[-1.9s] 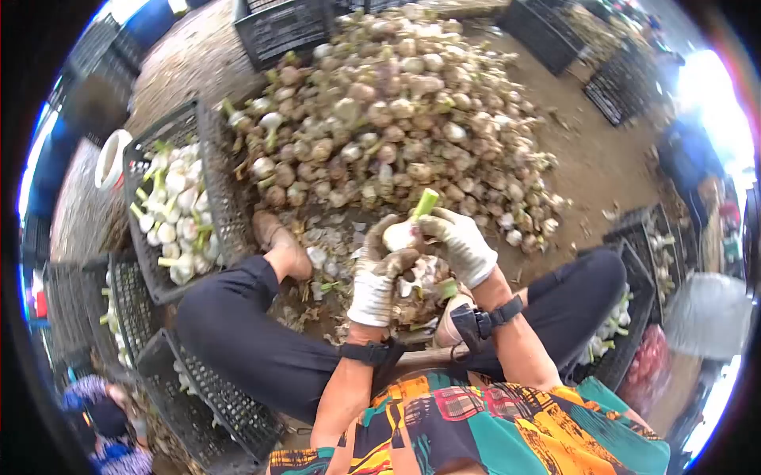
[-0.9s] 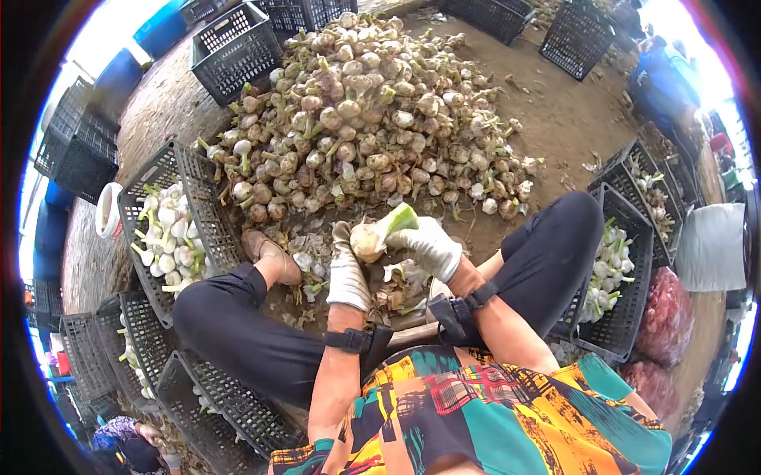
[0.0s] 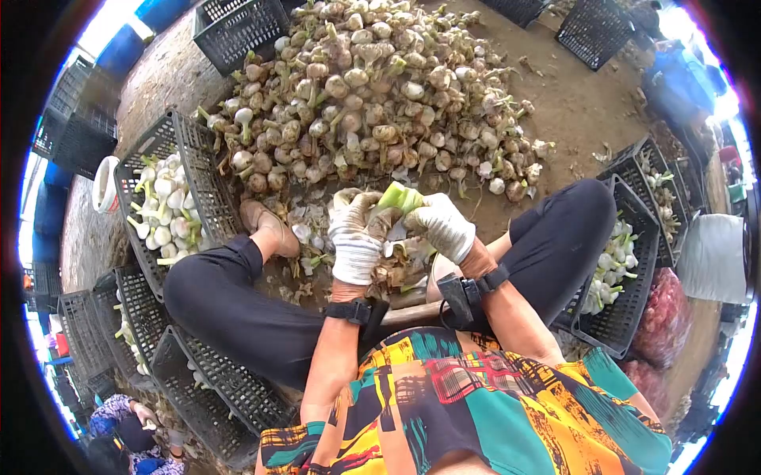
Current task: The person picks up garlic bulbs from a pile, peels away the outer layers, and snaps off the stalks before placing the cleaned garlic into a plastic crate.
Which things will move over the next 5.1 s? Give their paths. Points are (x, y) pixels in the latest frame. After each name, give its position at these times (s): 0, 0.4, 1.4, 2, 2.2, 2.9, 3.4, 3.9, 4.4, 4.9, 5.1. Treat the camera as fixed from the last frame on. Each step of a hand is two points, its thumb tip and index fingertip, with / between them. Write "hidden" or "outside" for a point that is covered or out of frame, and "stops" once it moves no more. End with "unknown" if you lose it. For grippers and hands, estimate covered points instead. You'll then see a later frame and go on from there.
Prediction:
large white garlic bulb with green stalk: (378, 214) (379, 223) (356, 223) (369, 233) (363, 228) (357, 212) (365, 219) (349, 216) (349, 219) (357, 232) (357, 228)
left hand: (390, 210)/(379, 202) (346, 201)/(359, 198) (326, 200)/(328, 202) (359, 205)/(362, 202) (344, 201)/(346, 197) (326, 197)/(334, 195) (349, 195)/(349, 192) (297, 196)/(322, 192) (314, 197)/(320, 194) (334, 203)/(330, 204) (323, 202)/(321, 203)
right hand: (407, 221)/(401, 222) (403, 214)/(397, 217) (357, 220)/(363, 210) (374, 228)/(368, 219) (388, 219)/(379, 213) (381, 211)/(378, 189) (378, 208)/(374, 199) (393, 251)/(389, 245) (351, 206)/(354, 197) (356, 224)/(359, 212) (369, 220)/(369, 209)

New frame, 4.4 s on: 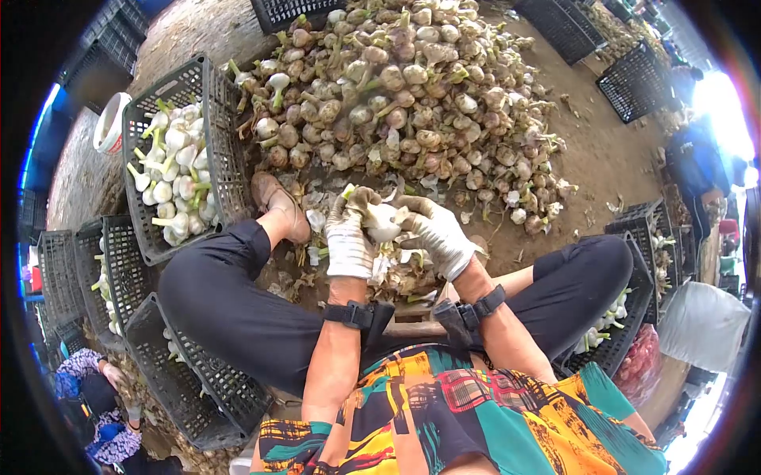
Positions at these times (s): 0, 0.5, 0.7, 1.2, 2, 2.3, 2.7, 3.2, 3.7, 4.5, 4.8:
large white garlic bulb with green stalk: (380, 221) (384, 235) (383, 229) (369, 214) (361, 219) (388, 220) (157, 232) stops
large garlic bulb with brown skin: hidden hidden hidden hidden hidden hidden hidden (432, 101) (421, 198) (406, 221) (413, 219)
left hand: (360, 194)/(366, 191) (374, 204)/(369, 203) (363, 199)/(359, 199) (342, 191)/(351, 194) (316, 198)/(339, 200) (346, 202)/(357, 200) (358, 203)/(363, 207) (378, 185)/(380, 183) (437, 219)/(404, 180) (383, 202)/(417, 222) (399, 204)/(424, 204)
right hand: (401, 214)/(399, 203) (397, 232)/(399, 219) (412, 232)/(411, 218) (402, 253)/(405, 237) (411, 269)/(405, 259) (383, 215)/(375, 202) (379, 70)/(385, 69) (456, 103)/(451, 97) (446, 190)/(438, 184) (430, 214)/(430, 202) (438, 230)/(433, 223)

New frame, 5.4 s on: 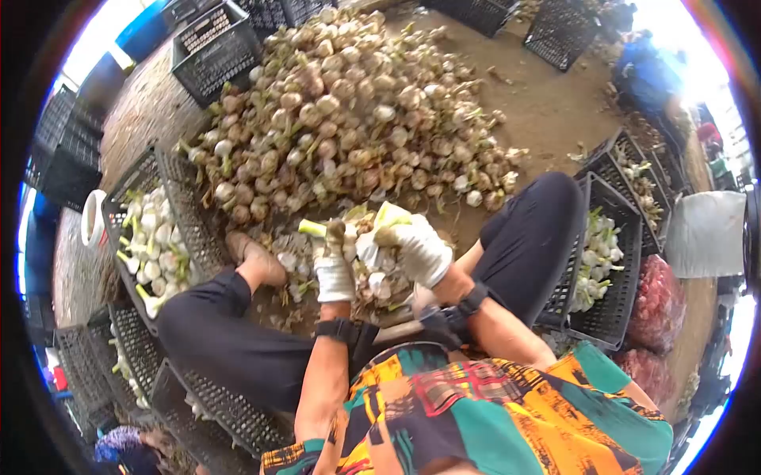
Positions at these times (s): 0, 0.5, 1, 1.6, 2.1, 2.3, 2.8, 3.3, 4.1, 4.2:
large garlic bulb with brown skin: (360, 243) (336, 245) (343, 241) (335, 242) (359, 248) (343, 248) (329, 229) hidden hidden hidden
left hand: (333, 226)/(339, 226) (312, 229)/(311, 226) (342, 226)/(336, 227) (333, 230)/(332, 227) (366, 239)/(360, 234) (314, 225)/(328, 224) (300, 224)/(315, 219) (291, 205)/(301, 200) (382, 178)/(397, 180) (383, 183)/(399, 185)
right hand: (380, 245)/(372, 238) (359, 228)/(353, 225) (353, 243)/(354, 225) (351, 242)/(348, 222) (368, 245)/(366, 233) (376, 264)/(368, 255) (346, 269)/(339, 269) (410, 101)/(409, 92) (405, 189)/(400, 187) (408, 193)/(401, 191)

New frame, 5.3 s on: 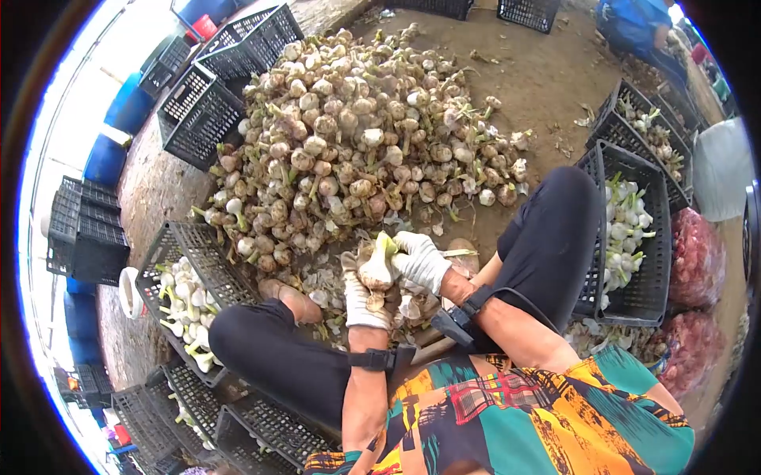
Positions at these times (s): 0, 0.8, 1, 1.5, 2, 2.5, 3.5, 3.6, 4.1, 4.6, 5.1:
garlic bulb with pale green stalk: (376, 272) (374, 237) (372, 254) (340, 266) (371, 270) (361, 275) hidden hidden hidden hidden hidden
small garlic bulb with thin stalk: hidden hidden hidden hidden hidden hidden (378, 196) (358, 223) (374, 258) (385, 262) (383, 256)
left hand: (340, 253)/(380, 247) (362, 252)/(344, 236) (349, 249)/(354, 244) (310, 262)/(325, 256) (351, 254)/(356, 253) (327, 255)/(341, 265) (334, 253)/(334, 248) (348, 243)/(336, 227) (366, 259)/(376, 251) (380, 263)/(376, 248) (394, 265)/(378, 245)
right hand: (395, 256)/(388, 250) (394, 257)/(389, 258) (378, 270)/(373, 269) (408, 277)/(408, 268) (385, 269)/(385, 261) (371, 265)/(368, 249) (380, 190)/(380, 194) (368, 205)/(365, 211) (395, 245)/(386, 242) (397, 252)/(390, 251) (394, 251)/(387, 242)

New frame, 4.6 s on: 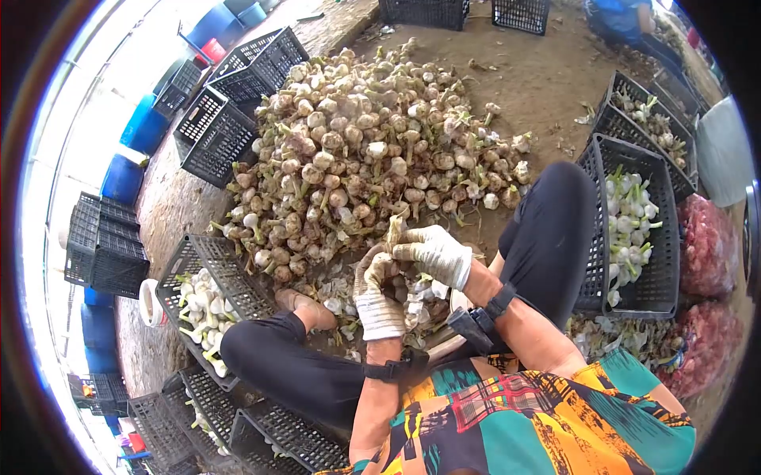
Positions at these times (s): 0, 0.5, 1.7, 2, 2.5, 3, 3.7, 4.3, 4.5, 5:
small garlic bulb with thin stalk: (385, 261) (384, 256) (386, 262) (383, 258) (388, 265) (389, 270) (388, 266) (370, 266) (374, 271) (365, 275)
left hand: (381, 262)/(377, 249) (395, 265)/(378, 246) (373, 258)/(381, 253) (373, 260)/(376, 246) (376, 263)/(378, 252) (383, 267)/(383, 258) (375, 260)/(382, 255) (367, 266)/(366, 259) (377, 270)/(373, 259) (345, 266)/(353, 264)
right hand: (396, 251)/(390, 251) (394, 252)/(389, 243) (410, 240)/(401, 223) (410, 244)/(402, 235) (396, 252)/(389, 246) (399, 258)/(392, 253) (406, 246)/(397, 244) (401, 248)/(398, 239) (384, 258)/(368, 241) (380, 261)/(383, 258)

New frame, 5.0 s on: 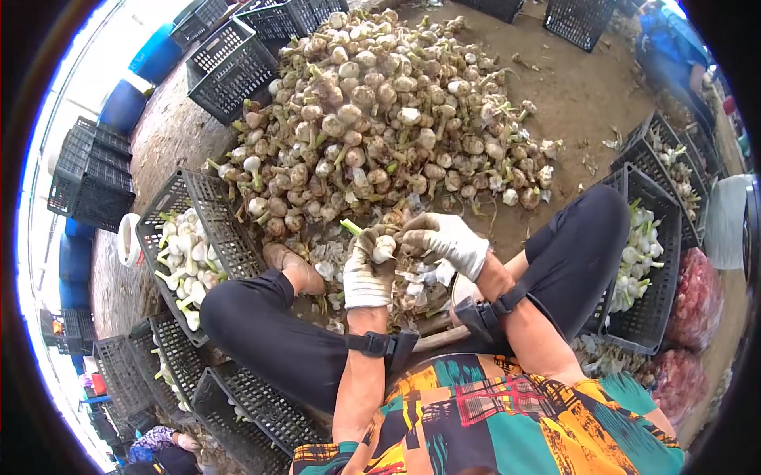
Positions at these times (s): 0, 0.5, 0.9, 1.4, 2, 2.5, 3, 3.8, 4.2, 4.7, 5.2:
small garlic bulb with thin stalk: (383, 248) (387, 246) (387, 247) (389, 249) (392, 248) (401, 257) (407, 246) (411, 245) (375, 239) (597, 139) hidden
left hand: (360, 234)/(369, 232) (368, 231)/(373, 231) (368, 231)/(365, 230) (372, 236)/(377, 232) (375, 231)/(379, 230) (382, 234)/(388, 231) (397, 236)/(401, 232) (394, 231)/(396, 225) (348, 230)/(368, 223) (359, 230)/(374, 227) (286, 249)/(310, 263)
right hand: (407, 236)/(406, 234) (415, 238)/(403, 231) (417, 247)/(414, 237) (403, 240)/(399, 231) (410, 240)/(404, 224) (410, 242)/(402, 223) (418, 236)/(413, 219) (418, 233)/(413, 217) (427, 245)/(425, 230) (598, 147)/(594, 143) (421, 186)/(416, 181)

